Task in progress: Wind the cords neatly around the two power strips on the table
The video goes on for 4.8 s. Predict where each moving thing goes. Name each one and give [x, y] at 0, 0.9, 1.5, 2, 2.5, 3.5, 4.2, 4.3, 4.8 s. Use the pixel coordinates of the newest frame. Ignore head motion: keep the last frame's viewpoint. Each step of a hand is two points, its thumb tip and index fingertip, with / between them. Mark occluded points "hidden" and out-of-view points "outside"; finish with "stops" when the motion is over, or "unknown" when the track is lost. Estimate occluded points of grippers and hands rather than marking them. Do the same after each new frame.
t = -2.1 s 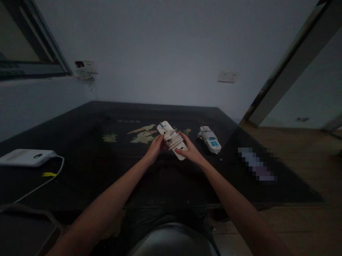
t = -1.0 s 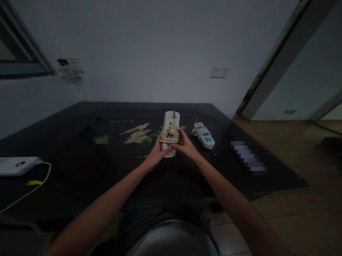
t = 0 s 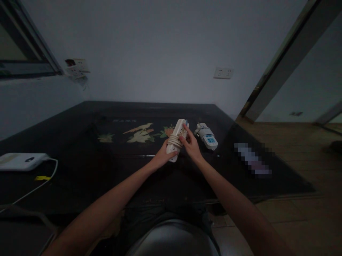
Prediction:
left hand: [178, 152]/[173, 139] [178, 153]/[171, 134] [177, 153]/[172, 134] [178, 153]/[173, 135] [178, 153]/[173, 135] [177, 153]/[173, 134] [176, 146]/[166, 128] [176, 147]/[167, 127] [175, 150]/[172, 128]
right hand: [180, 136]/[183, 123] [181, 136]/[192, 125] [182, 135]/[187, 125] [183, 135]/[187, 126] [185, 133]/[186, 126] [181, 136]/[184, 134] [195, 128]/[192, 131] [188, 131]/[186, 135] [176, 155]/[174, 152]

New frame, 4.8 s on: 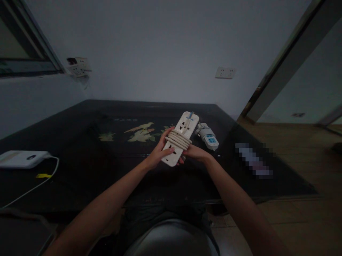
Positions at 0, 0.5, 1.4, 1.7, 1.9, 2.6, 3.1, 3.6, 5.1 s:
white power strip with cream cord: [180, 139] [184, 147] [178, 143] [169, 127] [168, 125] [167, 122] [165, 120] [179, 139] [178, 157]
left hand: [176, 150]/[173, 128] [178, 156]/[176, 134] [171, 140]/[173, 145] [160, 131]/[164, 133] [158, 130]/[162, 131] [154, 128]/[158, 128] [153, 127]/[157, 126] [166, 138]/[169, 139] [171, 150]/[168, 153]
right hand: [177, 155]/[174, 152] [202, 125]/[200, 126] [227, 119]/[225, 118] [204, 127]/[203, 121] [191, 136]/[187, 137] [185, 149]/[184, 136] [193, 144]/[187, 133] [195, 134]/[198, 131] [238, 120]/[247, 123]

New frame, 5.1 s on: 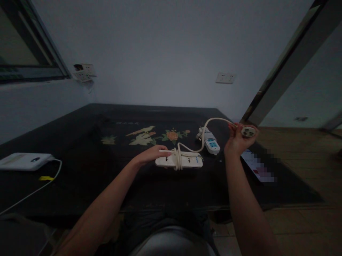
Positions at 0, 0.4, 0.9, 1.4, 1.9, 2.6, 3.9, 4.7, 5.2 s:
white power strip with cream cord: [179, 161] [169, 137] [165, 127] [184, 171] [178, 157] [182, 148] [169, 129] [179, 159] [173, 143]
left hand: [172, 154]/[169, 157] [161, 137]/[161, 140] [155, 130]/[157, 132] [173, 161]/[172, 161] [171, 151]/[168, 154] [169, 146]/[169, 146] [158, 132]/[160, 135] [172, 153]/[170, 156] [168, 141]/[167, 144]
right hand: [239, 125]/[248, 127] [243, 125]/[250, 127] [217, 132]/[217, 126] [218, 128]/[225, 126] unknown

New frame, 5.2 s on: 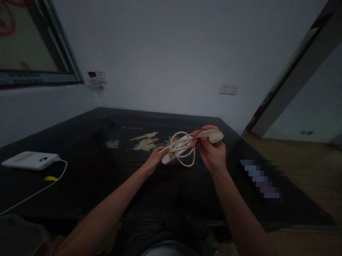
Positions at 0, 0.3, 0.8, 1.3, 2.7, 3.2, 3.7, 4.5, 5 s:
white power strip with cream cord: [176, 151] [175, 144] [167, 139] [152, 132] [169, 141] [177, 149] [181, 150] [169, 142] [137, 133]
left hand: [171, 148]/[170, 152] [168, 145]/[168, 148] [165, 145]/[163, 142] [150, 138]/[151, 137] [167, 146]/[165, 144] [174, 153]/[172, 151] [174, 150]/[174, 151] [162, 144]/[164, 145] [135, 138]/[136, 135]
right hand: [202, 137]/[205, 130] [206, 135]/[200, 132] [199, 135]/[191, 140] [195, 139]/[196, 141] unknown

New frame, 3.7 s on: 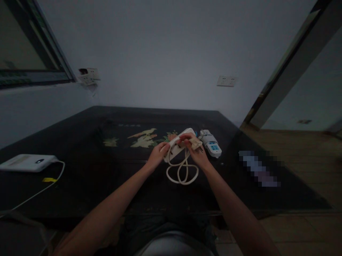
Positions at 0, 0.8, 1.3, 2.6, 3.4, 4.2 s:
white power strip with cream cord: [178, 144] [166, 137] [132, 129] [150, 123] [173, 138] [171, 150]
left hand: [171, 146]/[172, 146] [159, 140]/[162, 141] [132, 135]/[133, 132] [143, 130]/[146, 126] [158, 137]/[164, 137] [163, 143]/[167, 148]
right hand: [185, 140]/[180, 139] [231, 123]/[219, 124] [267, 124]/[255, 130] [191, 141]/[192, 135] [204, 134]/[207, 122] [192, 143]/[187, 140]

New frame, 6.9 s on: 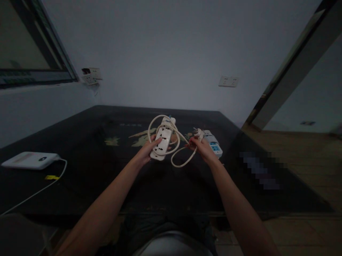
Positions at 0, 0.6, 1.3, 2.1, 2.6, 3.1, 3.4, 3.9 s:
white power strip with cream cord: [164, 138] [165, 139] [169, 143] [172, 145] [172, 145] [170, 144] [167, 142] [170, 143]
left hand: [164, 139]/[162, 135] [165, 139]/[163, 136] [169, 143]/[168, 139] [170, 146]/[169, 140] [170, 146]/[169, 139] [168, 143]/[168, 141] [166, 141]/[164, 141] [168, 143]/[164, 141]
right hand: [190, 139]/[190, 141] [185, 145]/[187, 141] [182, 152]/[179, 147] [182, 159]/[183, 161] [182, 156]/[179, 154] [183, 151]/[180, 151] [188, 139]/[185, 137] [179, 149]/[179, 142]

